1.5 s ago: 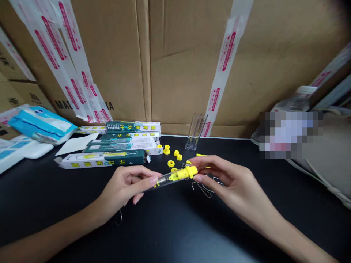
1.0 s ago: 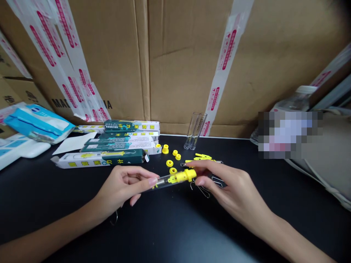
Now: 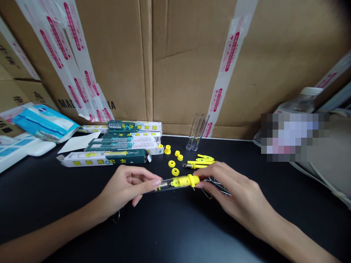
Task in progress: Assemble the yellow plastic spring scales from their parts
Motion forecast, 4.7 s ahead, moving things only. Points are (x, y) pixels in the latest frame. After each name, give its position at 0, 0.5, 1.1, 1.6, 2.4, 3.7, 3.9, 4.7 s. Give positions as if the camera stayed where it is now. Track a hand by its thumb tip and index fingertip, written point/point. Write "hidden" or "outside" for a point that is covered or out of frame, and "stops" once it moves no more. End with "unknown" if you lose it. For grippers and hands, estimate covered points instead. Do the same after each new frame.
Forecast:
left hand: (161, 181)/(160, 184) (161, 183)/(161, 186) (161, 184)/(161, 185) (162, 184)/(160, 187) (162, 183)/(158, 190) (160, 184)/(159, 187) (161, 185)/(157, 191) (164, 183)/(160, 192)
right hand: (201, 183)/(196, 180) (197, 187)/(195, 180) (195, 189)/(194, 181) (196, 189)/(191, 178) (199, 182)/(193, 184) (200, 183)/(195, 183) (200, 183)/(199, 195) (191, 191)/(188, 185)

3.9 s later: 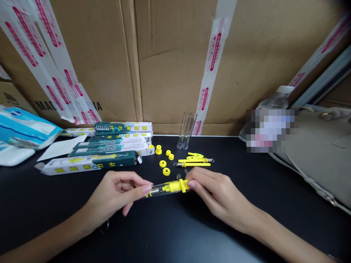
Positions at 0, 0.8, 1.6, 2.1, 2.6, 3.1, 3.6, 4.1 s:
yellow spring scale with clear tube: (147, 191) (146, 193) (147, 192) (146, 192) (144, 197) (136, 200) (134, 200) (133, 203)
left hand: (151, 186)/(148, 193) (154, 185)/(151, 194) (154, 183)/(159, 186) (153, 184)/(159, 184) (145, 198)/(160, 192) (170, 206)/(167, 182) (172, 205)/(163, 195) (165, 199)/(162, 195)
right hand: (189, 182)/(189, 194) (181, 190)/(178, 184) (186, 180)/(179, 177) (182, 190)/(179, 180) (178, 192)/(175, 183) (171, 197)/(169, 191) (170, 198)/(167, 195) (169, 198)/(166, 194)

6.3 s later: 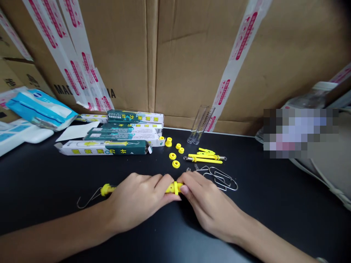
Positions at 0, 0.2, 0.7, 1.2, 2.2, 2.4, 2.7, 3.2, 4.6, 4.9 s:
yellow spring scale with clear tube: (144, 189) (144, 190) (145, 189) (146, 187) (145, 190) (145, 190) (142, 190) (140, 192) (170, 151) (168, 154)
left hand: (178, 196)/(166, 192) (178, 195)/(165, 193) (181, 199)/(169, 191) (171, 189)/(170, 186) (173, 193)/(170, 183) (172, 192)/(173, 176) (175, 196)/(174, 184) (174, 194)/(169, 189) (183, 144)/(177, 140) (185, 146)/(175, 133)
right hand: (182, 186)/(184, 201) (180, 182)/(185, 203) (183, 188)/(182, 200) (182, 195)/(178, 185) (181, 194)/(177, 181) (182, 191)/(178, 180) (182, 192)/(179, 188) (178, 201)/(176, 187) (180, 127)/(171, 121) (182, 128)/(169, 119)

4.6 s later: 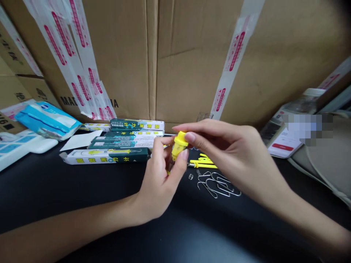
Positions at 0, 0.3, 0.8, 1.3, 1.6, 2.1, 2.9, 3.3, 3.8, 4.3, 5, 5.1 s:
yellow spring scale with clear tube: (173, 158) (173, 161) (172, 169) (182, 177) (183, 166) (183, 165) (184, 162) (183, 162) (184, 162) (184, 162) (183, 158) (183, 159)
left hand: (186, 151)/(180, 147) (187, 153)/(177, 141) (172, 134)/(188, 147) (182, 125)/(204, 165) (187, 118)/(199, 147) (186, 124)/(197, 150) (190, 121)/(196, 145) (185, 123)/(197, 144) (185, 126)/(199, 148) (185, 123)/(196, 148) (182, 116)/(196, 142) (178, 113)/(196, 140)
right hand: (183, 135)/(174, 130) (184, 137)/(173, 128) (187, 136)/(173, 133) (196, 135)/(183, 135) (196, 129)/(185, 131) (196, 126)/(182, 128) (188, 126)/(189, 132) (190, 129)/(184, 131) (194, 128)/(178, 130) (191, 127)/(185, 126) (189, 125)/(183, 125) (190, 122)/(181, 122)

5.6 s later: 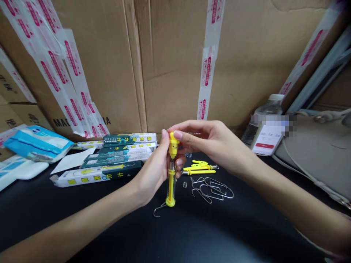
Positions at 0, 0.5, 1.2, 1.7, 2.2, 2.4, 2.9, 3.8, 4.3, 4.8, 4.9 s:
yellow spring scale with clear tube: (172, 170) (171, 170) (173, 173) (172, 172) (178, 184) (178, 186) (175, 180) (177, 180) (178, 177) (181, 178) (183, 179)
left hand: (171, 125)/(186, 147) (172, 126)/(182, 146) (169, 127)/(185, 152) (164, 125)/(187, 152) (168, 130)/(187, 152) (168, 132)/(188, 152) (175, 131)/(188, 151) (172, 126)/(191, 156) (184, 129)/(188, 153) (190, 133)/(193, 151) (187, 132)/(193, 152)
right hand: (171, 133)/(165, 134) (172, 133)/(166, 132) (171, 138)/(167, 138) (174, 132)/(168, 127) (174, 133)/(170, 142) (174, 134)/(176, 147) (179, 134)/(168, 140) (175, 134)/(172, 146) (173, 138)/(179, 137) (176, 138)/(182, 147) (176, 136)/(179, 147)

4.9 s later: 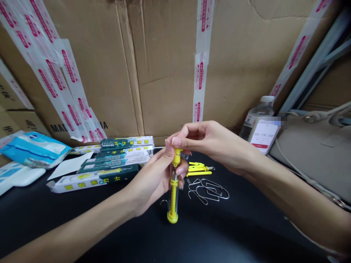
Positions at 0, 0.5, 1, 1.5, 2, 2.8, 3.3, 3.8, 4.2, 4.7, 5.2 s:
yellow spring scale with clear tube: (175, 182) (172, 182) (171, 186) (171, 186) (154, 174) (142, 175) (142, 188) (149, 188) (149, 186) (151, 190) (150, 191)
metal wire loop handle: (218, 190) (218, 190) (218, 190) (218, 190) (218, 190) (217, 189) (216, 183) (202, 176) (195, 187) (193, 191) (188, 190)
left hand: (178, 137)/(185, 155) (175, 135)/(185, 160) (166, 134)/(185, 161) (168, 133)/(185, 160) (183, 150)/(171, 151) (168, 169)/(164, 166) (169, 184)/(167, 177) (174, 184)/(171, 173) (171, 184)/(170, 171) (177, 191)/(171, 178) (183, 198)/(173, 182)
right hand: (167, 141)/(172, 151) (167, 140)/(175, 153) (169, 145)/(160, 140) (171, 139)/(160, 139) (198, 141)/(192, 144) (208, 178)/(213, 184) (216, 178)/(217, 182) (198, 172)/(187, 164) (189, 182)/(182, 178) (187, 182)/(187, 187) (184, 183)/(177, 180)

